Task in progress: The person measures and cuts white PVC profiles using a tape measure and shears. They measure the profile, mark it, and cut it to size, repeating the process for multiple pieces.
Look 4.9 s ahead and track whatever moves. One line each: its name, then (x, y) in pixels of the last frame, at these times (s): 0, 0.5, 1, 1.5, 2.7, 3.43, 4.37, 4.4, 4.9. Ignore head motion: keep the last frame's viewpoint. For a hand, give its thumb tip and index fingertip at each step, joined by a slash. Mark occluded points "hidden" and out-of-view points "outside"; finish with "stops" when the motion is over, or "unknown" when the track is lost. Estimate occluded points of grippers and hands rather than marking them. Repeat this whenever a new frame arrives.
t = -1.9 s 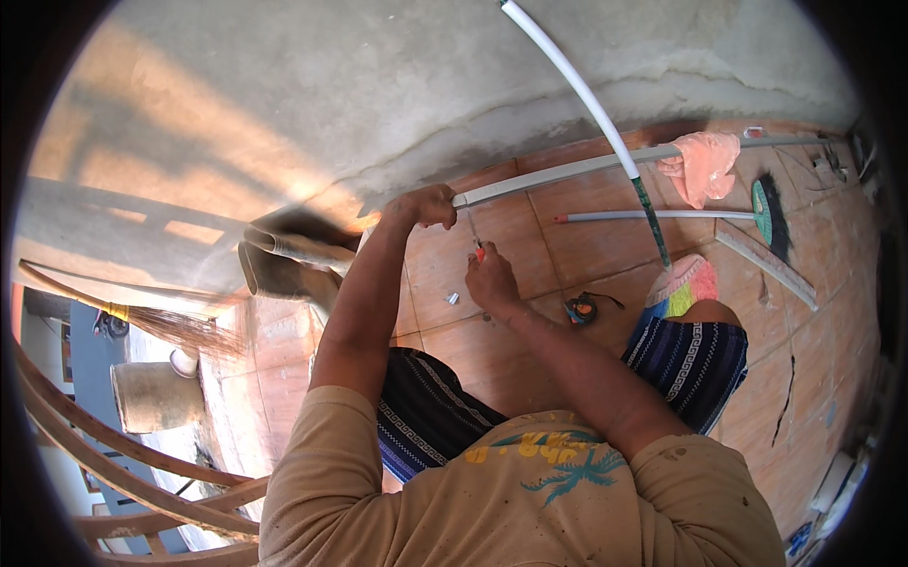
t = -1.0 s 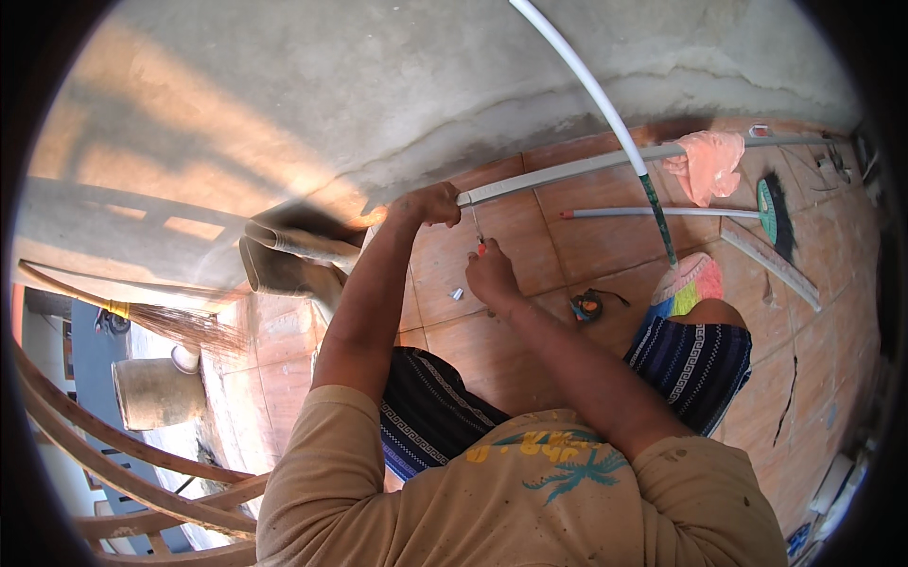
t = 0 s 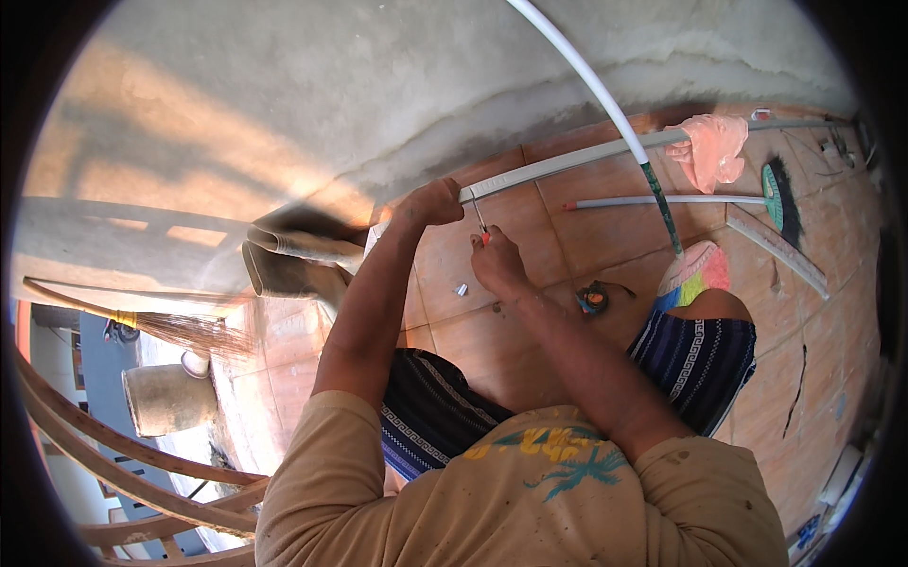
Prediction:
red-handled shears: (484, 232) (482, 228) (481, 243) (513, 279) (487, 154) (484, 161) (518, 214) (519, 215) (533, 240)
L-shaped silver profile: (464, 196) (464, 197) (374, 229) (380, 230) (394, 209) (398, 203) (400, 205) (398, 199) (381, 197)
long straight silver profile: (610, 149) (608, 149) (613, 164) (613, 180) (717, 151) (710, 155) (500, 238) (617, 224) (617, 224)
left hand: (453, 211)/(449, 201) (455, 214)/(450, 205) (446, 221)/(454, 213) (456, 240)/(456, 232) (455, 227)/(460, 221) (455, 231)/(463, 223) (461, 233)/(468, 225) (458, 231)/(465, 223) (444, 213)/(449, 212)
right hand: (474, 238)/(485, 236) (471, 233)/(482, 235) (480, 258)/(482, 254) (507, 283)/(516, 290) (498, 200)/(490, 189) (502, 208)/(497, 198) (512, 216)/(507, 212) (511, 216)/(506, 212) (538, 255)/(549, 241)

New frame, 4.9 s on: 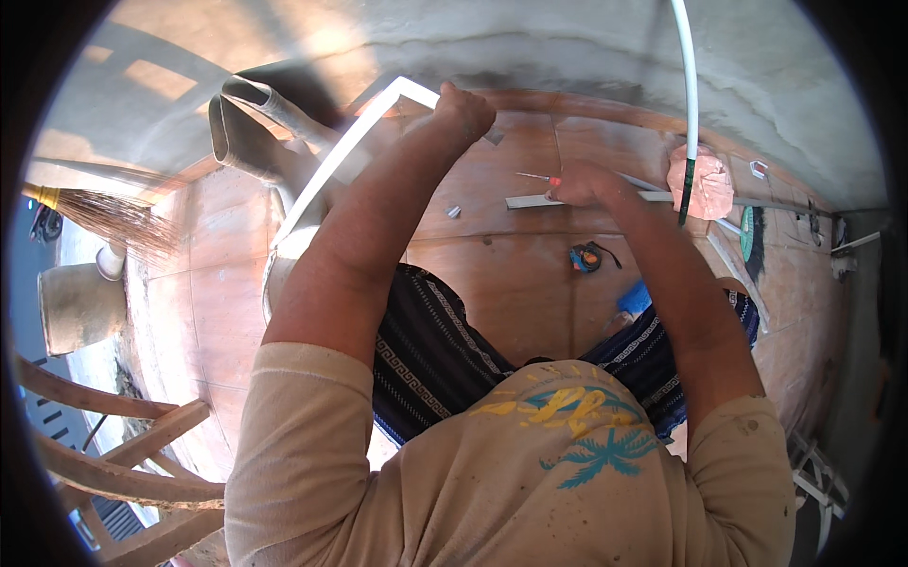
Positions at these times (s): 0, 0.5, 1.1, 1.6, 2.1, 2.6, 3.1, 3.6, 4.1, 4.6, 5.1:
red-handled shears: (552, 181) (553, 223) (553, 245) (532, 240) (549, 153) (545, 140) (564, 122) (604, 86) (621, 81) (529, 114) (524, 119)
blue and black tape measure: (586, 257) hidden hidden (540, 258) (538, 177) (526, 157) (551, 135) (595, 90) (614, 81) (528, 152) (529, 151)
L-shaped silver profile: (402, 85) (402, 60) (408, 54) (392, 55) (409, 78) (397, 110) (410, 76) outside outside outside outside
left hand: (468, 123)/(471, 125) (454, 120)/(455, 118) (461, 118)/(465, 113) (460, 109)/(463, 113) (483, 125)/(486, 123) (485, 153)/(505, 109) (408, 109)/(401, 114) (460, 42)/outside outside outside outside
right hand: (554, 198)/(565, 188) (552, 241)/(568, 227) (559, 249)/(575, 232) (538, 263)/(545, 248) (545, 163)/(515, 145) (531, 150)/(514, 138) (551, 126)/(526, 112) (600, 94)/(562, 67) (611, 90)/(576, 47) (522, 145)/(503, 126) (515, 143)/(501, 132)

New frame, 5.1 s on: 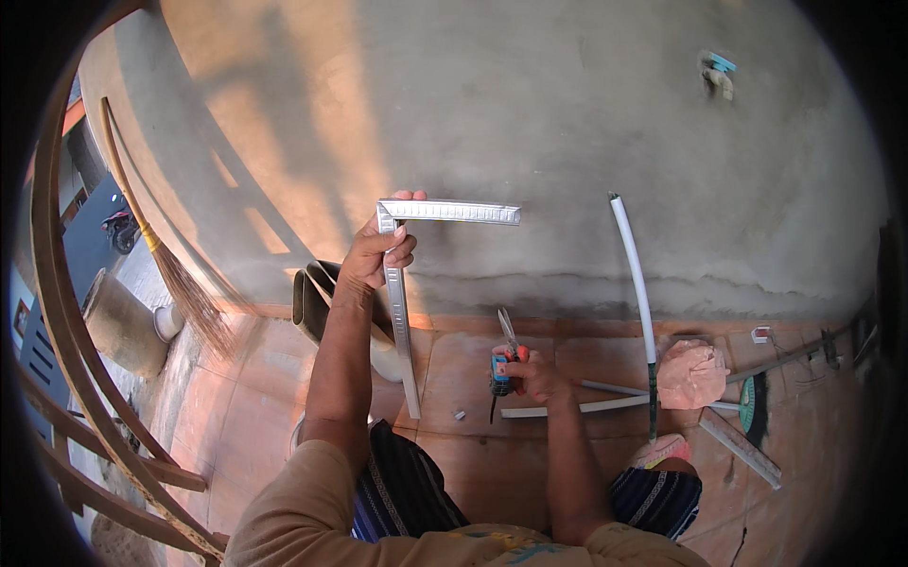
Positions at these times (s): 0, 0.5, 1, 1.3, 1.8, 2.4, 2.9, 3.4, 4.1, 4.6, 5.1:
red-handled shears: (514, 347) (495, 406) (528, 432) (547, 410) hidden hidden hidden hidden hidden hidden hidden
blue and black tape measure: (501, 374) (496, 433) (521, 456) (532, 441) hidden hidden hidden hidden hidden hidden hidden
L-shaped silver profile: (387, 210) (397, 212) (428, 224) (406, 252) (356, 87) hidden hidden hidden hidden hidden hidden
left hand: (403, 232)/(407, 194) (406, 214)/(422, 199) (446, 236)/(456, 224) (432, 259)/(434, 241) (386, 68)/(410, 85) unknown
right hand: (502, 366)/(497, 356) (491, 422)/(496, 423) (519, 439)/(517, 445) (529, 432)/(524, 426) unknown

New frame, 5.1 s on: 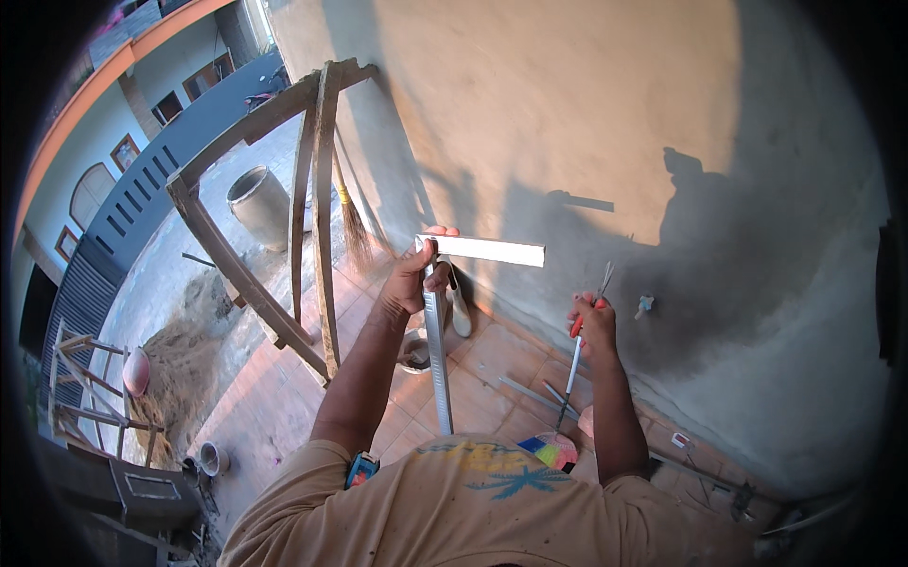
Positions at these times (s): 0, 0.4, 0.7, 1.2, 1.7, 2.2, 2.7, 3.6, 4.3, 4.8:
red-handled shears: (596, 302) (448, 371) (267, 469) (234, 544) (192, 461) (204, 409) (205, 440) (157, 481) (196, 476) (173, 514)
blue and black tape measure: (362, 469) (308, 493) (284, 511) (254, 562) (211, 478) (214, 424) (219, 452) (163, 483) (202, 485) (179, 526)
L-shaped silver profile: (427, 242) (288, 263) (177, 349) (174, 485) (280, 550) (390, 560) outside outside hidden hidden
left hand: (427, 243)/(443, 233) (294, 263)/(305, 243) (183, 350)/(186, 331) (172, 477)/(171, 469) (276, 542)/(276, 544) (383, 551)/(386, 553) outside outside unknown
right hand: (576, 299)/(580, 301) (431, 392)/(430, 385) (280, 497)/(267, 485) (257, 558)/(248, 560) (204, 473)/(208, 476) (206, 421)/(211, 423) (215, 452)/(213, 446) (161, 484)/(161, 480) (200, 488)/(202, 480) (175, 523)/(177, 516)

